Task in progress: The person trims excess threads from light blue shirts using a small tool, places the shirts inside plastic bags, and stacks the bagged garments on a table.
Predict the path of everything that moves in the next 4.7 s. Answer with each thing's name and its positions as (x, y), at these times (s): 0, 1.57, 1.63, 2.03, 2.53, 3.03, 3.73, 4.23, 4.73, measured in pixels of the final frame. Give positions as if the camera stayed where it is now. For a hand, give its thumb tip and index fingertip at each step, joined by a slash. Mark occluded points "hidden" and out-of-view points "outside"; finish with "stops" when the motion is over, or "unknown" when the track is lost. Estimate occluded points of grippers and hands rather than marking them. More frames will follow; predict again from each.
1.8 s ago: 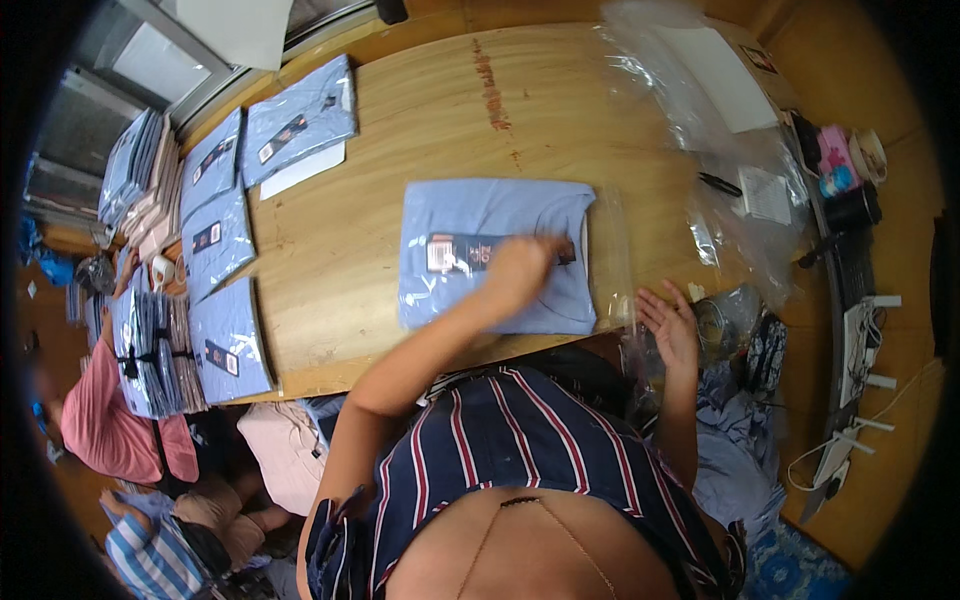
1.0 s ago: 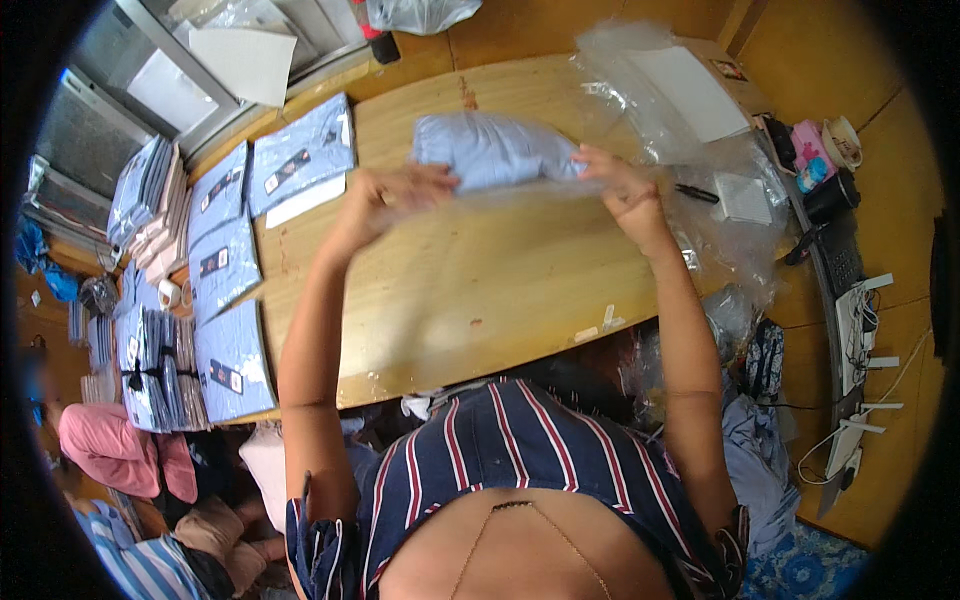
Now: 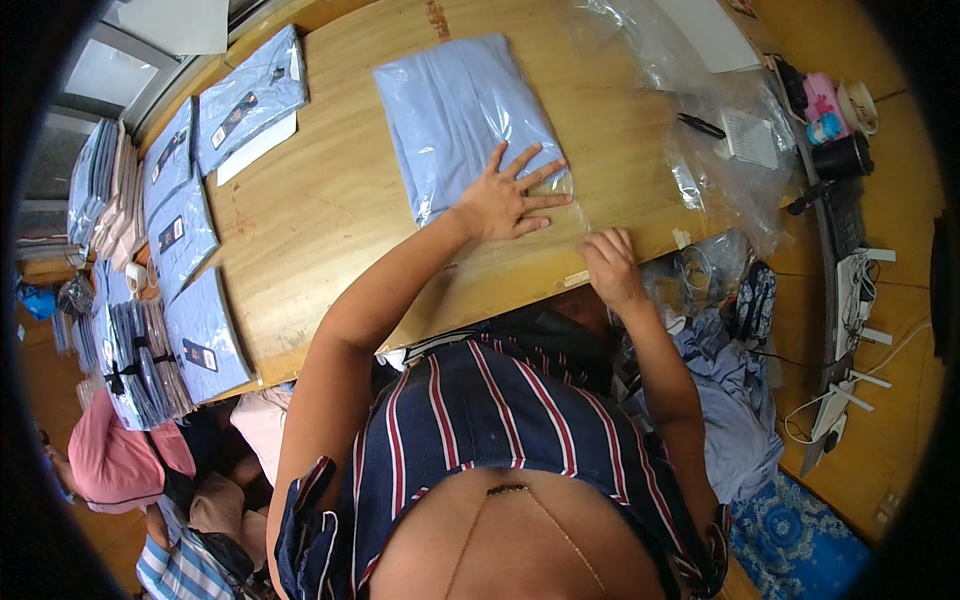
left hand: (547, 222)/(569, 199) (512, 204)/(530, 173) (510, 204)/(529, 173) (441, 282)/(463, 263) (429, 285)/(458, 264) (414, 235)/(415, 231) (414, 174)/(408, 162) (423, 225)/(406, 183) (353, 143)/(328, 152)
right hand: (585, 255)/(582, 249) (487, 300)/(484, 292) (490, 299)/(481, 289) (565, 257)/(560, 246) (596, 291)/(588, 282) (592, 157)/(581, 162) (551, 123)/(556, 114) (554, 194)/(543, 139) (584, 79)/(586, 65)

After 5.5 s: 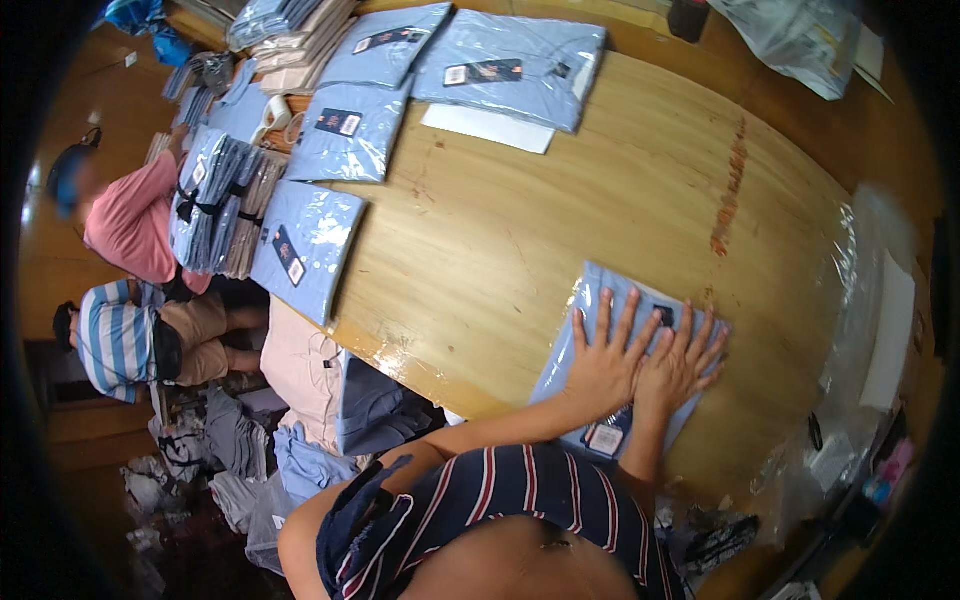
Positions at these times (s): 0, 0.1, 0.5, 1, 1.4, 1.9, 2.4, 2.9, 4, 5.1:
folded light blue shirt in clear plastic bag: (627, 360) (627, 356) (630, 356) (635, 353) (622, 369) (618, 385) (623, 380) (616, 356) (332, 36) hidden
left hand: (649, 359)/(658, 315) (648, 359)/(658, 316) (647, 357)/(654, 313) (639, 333)/(652, 293) (661, 354)/(662, 315) (663, 361)/(658, 318) (658, 356)/(658, 317) (632, 342)/(640, 296) (358, 131)/(349, 115) (613, 563)/(634, 574)
right hand: (669, 329)/(691, 305) (669, 329)/(690, 306) (667, 329)/(688, 305) (657, 312)/(677, 286) (666, 306)/(693, 276) (647, 316)/(683, 284) (663, 327)/(688, 297) (660, 320)/(681, 291) (415, 38)/(458, 6) outside/(490, 591)

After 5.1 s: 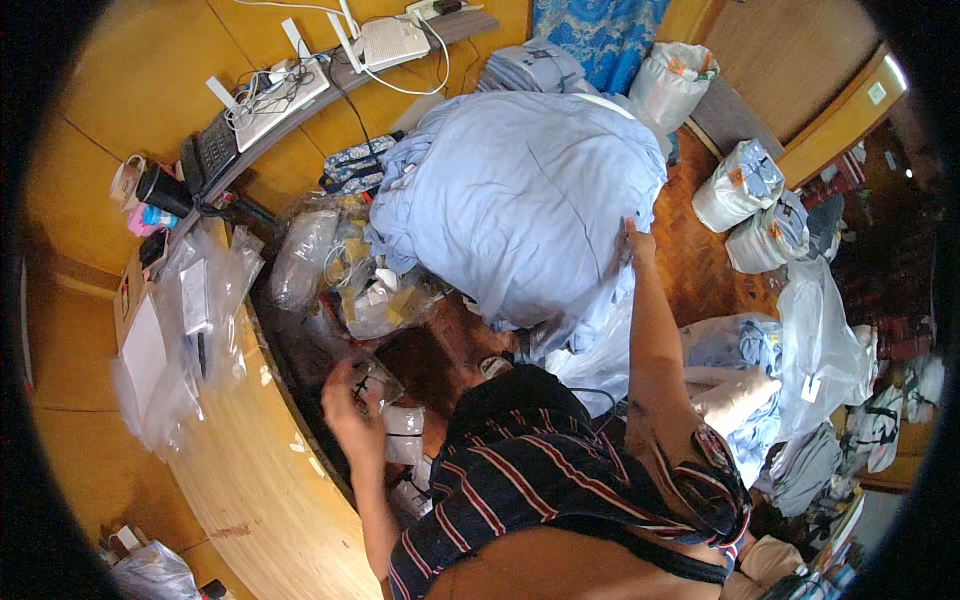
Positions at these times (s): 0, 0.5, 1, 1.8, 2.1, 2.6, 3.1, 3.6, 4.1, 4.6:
light blue buttoned shirt with hang tag: (525, 202) (521, 205) (425, 162) (586, 136) (454, 127) (403, 497) (269, 511) (327, 489) (311, 505) (304, 499)
left hand: (367, 393)/(345, 370) (550, 270)/(526, 246) (338, 278)/(308, 265) (545, 194)/(545, 216) (120, 135)/(166, 114) unknown
right hand: (624, 225)/(627, 241) (519, 167)/(527, 164) (334, 4)/(339, 19) outside outside (449, 142)/(437, 123) (66, 357)/(50, 327) (242, 401)/(226, 390) (319, 547)/(320, 550) (211, 306)/(202, 310)

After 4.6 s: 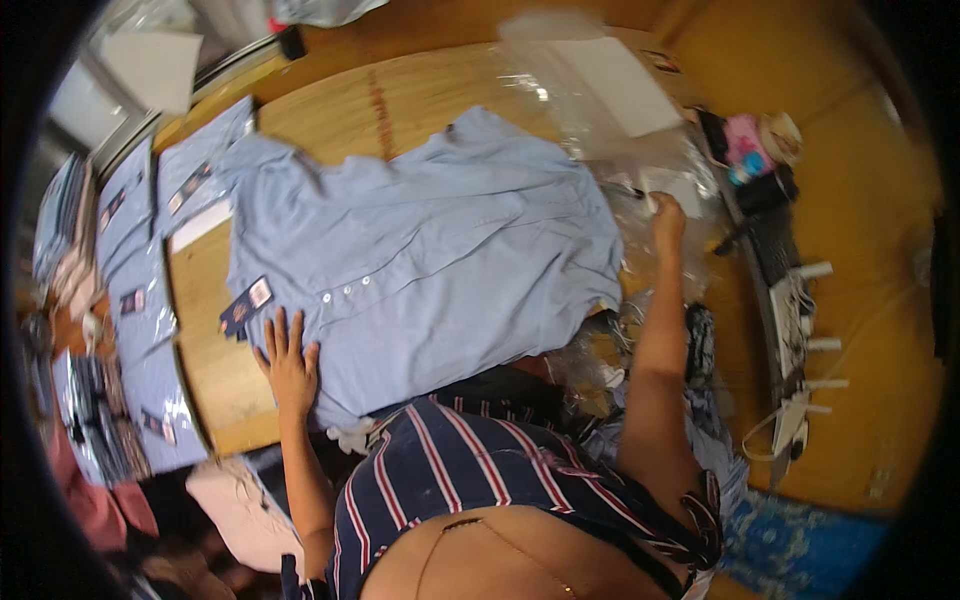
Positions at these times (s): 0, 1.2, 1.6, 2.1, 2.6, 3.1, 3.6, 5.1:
light blue buttoned shirt with hang tag: (427, 262) (401, 260) stops
black thread snips: (636, 193) (378, 292) (383, 287) (376, 299) (372, 299) (366, 290) (363, 292) (334, 307)
left hand: (312, 348)/(297, 316) (345, 285)/(344, 281) (355, 288)/(354, 287) (353, 291)/(352, 289) (350, 291)/(349, 288) (328, 289)/(328, 288) (341, 291)/(341, 289) (307, 285)/(308, 289)
right hand: (653, 207)/(650, 193) (389, 296)/(390, 275) (391, 294)/(395, 274) (391, 302)/(390, 283) (386, 300)/(387, 285) (374, 291)/(383, 275) (372, 296)/(381, 280) (346, 307)/(352, 292)

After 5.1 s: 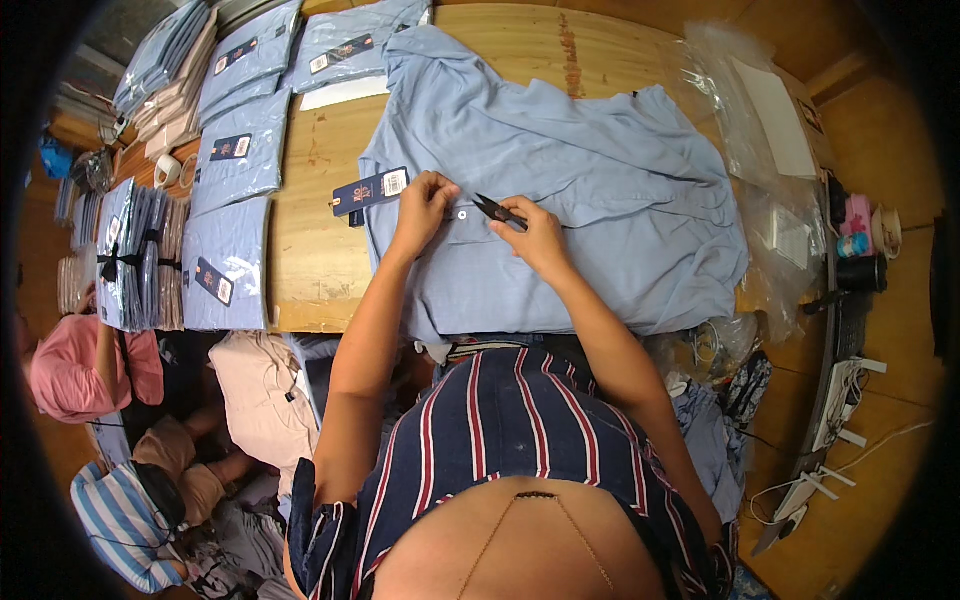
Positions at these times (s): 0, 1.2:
light blue buttoned shirt with hang tag: (549, 201) (523, 201)
black thread snips: (501, 213) (774, 250)
left hand: (454, 186)/(452, 191) (356, 204)/(349, 186)
right hand: (493, 221)/(502, 210) (666, 167)/(664, 152)

